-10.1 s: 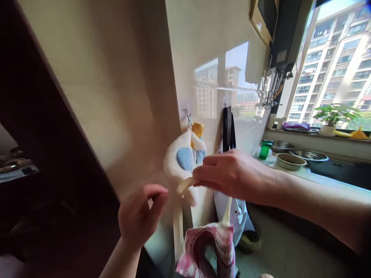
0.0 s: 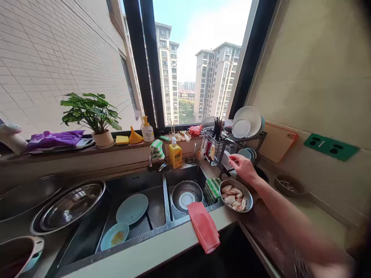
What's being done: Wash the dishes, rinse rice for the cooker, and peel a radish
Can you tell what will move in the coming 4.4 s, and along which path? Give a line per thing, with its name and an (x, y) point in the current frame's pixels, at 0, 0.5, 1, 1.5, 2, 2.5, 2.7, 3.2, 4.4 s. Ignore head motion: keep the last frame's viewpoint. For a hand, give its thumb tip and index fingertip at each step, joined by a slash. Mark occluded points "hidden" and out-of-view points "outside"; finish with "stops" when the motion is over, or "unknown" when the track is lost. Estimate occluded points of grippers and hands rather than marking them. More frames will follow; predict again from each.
pair of black chopsticks: hidden hidden (223, 112) (217, 186) (262, 210) (266, 200) (268, 208) (263, 201) (269, 188)
right hand: (229, 162)/(228, 159) (218, 128)/(218, 129) (219, 115)/(221, 116) (222, 184)/(222, 187) (265, 206)/(261, 213) (266, 195)/(266, 200) (268, 201)/(268, 208) (266, 198)/(263, 201) (268, 183)/(269, 189)

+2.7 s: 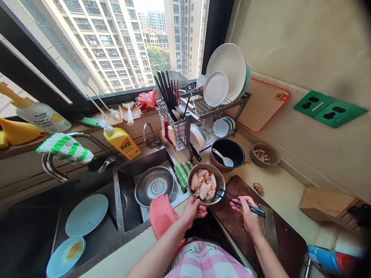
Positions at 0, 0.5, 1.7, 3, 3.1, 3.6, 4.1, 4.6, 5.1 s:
pair of black chopsticks: (239, 202) (234, 197) (243, 183) (233, 185) (246, 188) (232, 186) (238, 182) (234, 189) (230, 192)
right hand: (240, 196)/(239, 198) (237, 195)/(234, 196) (242, 178)/(243, 182) (234, 182)/(233, 185) (241, 181)/(241, 184) (234, 181)/(231, 183) (240, 175)/(239, 180) (235, 183)/(232, 185) (230, 187)/(229, 191)

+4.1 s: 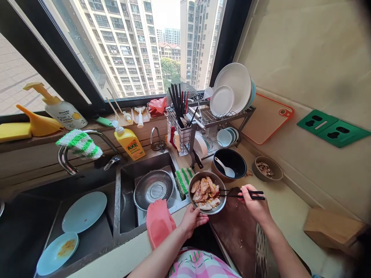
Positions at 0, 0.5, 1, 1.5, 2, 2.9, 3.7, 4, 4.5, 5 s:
pair of black chopsticks: (239, 194) (234, 200) (230, 203) (239, 204) (223, 207) (232, 210) (227, 212) (238, 208) (222, 209) (229, 198)
right hand: (241, 187)/(239, 192) (236, 194)/(232, 196) (231, 198)/(229, 202) (246, 199)/(242, 202) (227, 204)/(223, 208) (237, 208)/(234, 211) (227, 209)/(223, 211) (240, 202)/(235, 203) (225, 208)/(220, 209) (235, 194)/(229, 195)

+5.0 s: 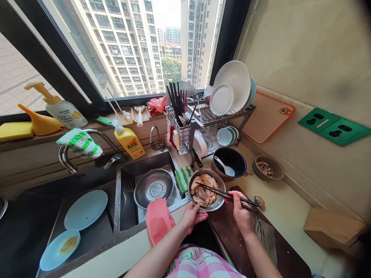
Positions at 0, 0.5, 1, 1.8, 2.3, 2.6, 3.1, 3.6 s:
pair of black chopsticks: (228, 196) (237, 194) (227, 201) (224, 196) (222, 194) (236, 200) (233, 206) (236, 210)
right hand: (234, 192)/(228, 193) (241, 189)/(236, 190) (231, 199)/(227, 198) unknown

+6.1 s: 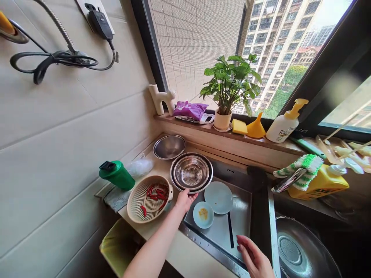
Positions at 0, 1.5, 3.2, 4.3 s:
nested stainless steel basins: (191, 172) (162, 145) stops
left hand: (191, 190)/(192, 187) (167, 207)/(171, 211) (214, 247)/(206, 242) (230, 229)/(226, 230)

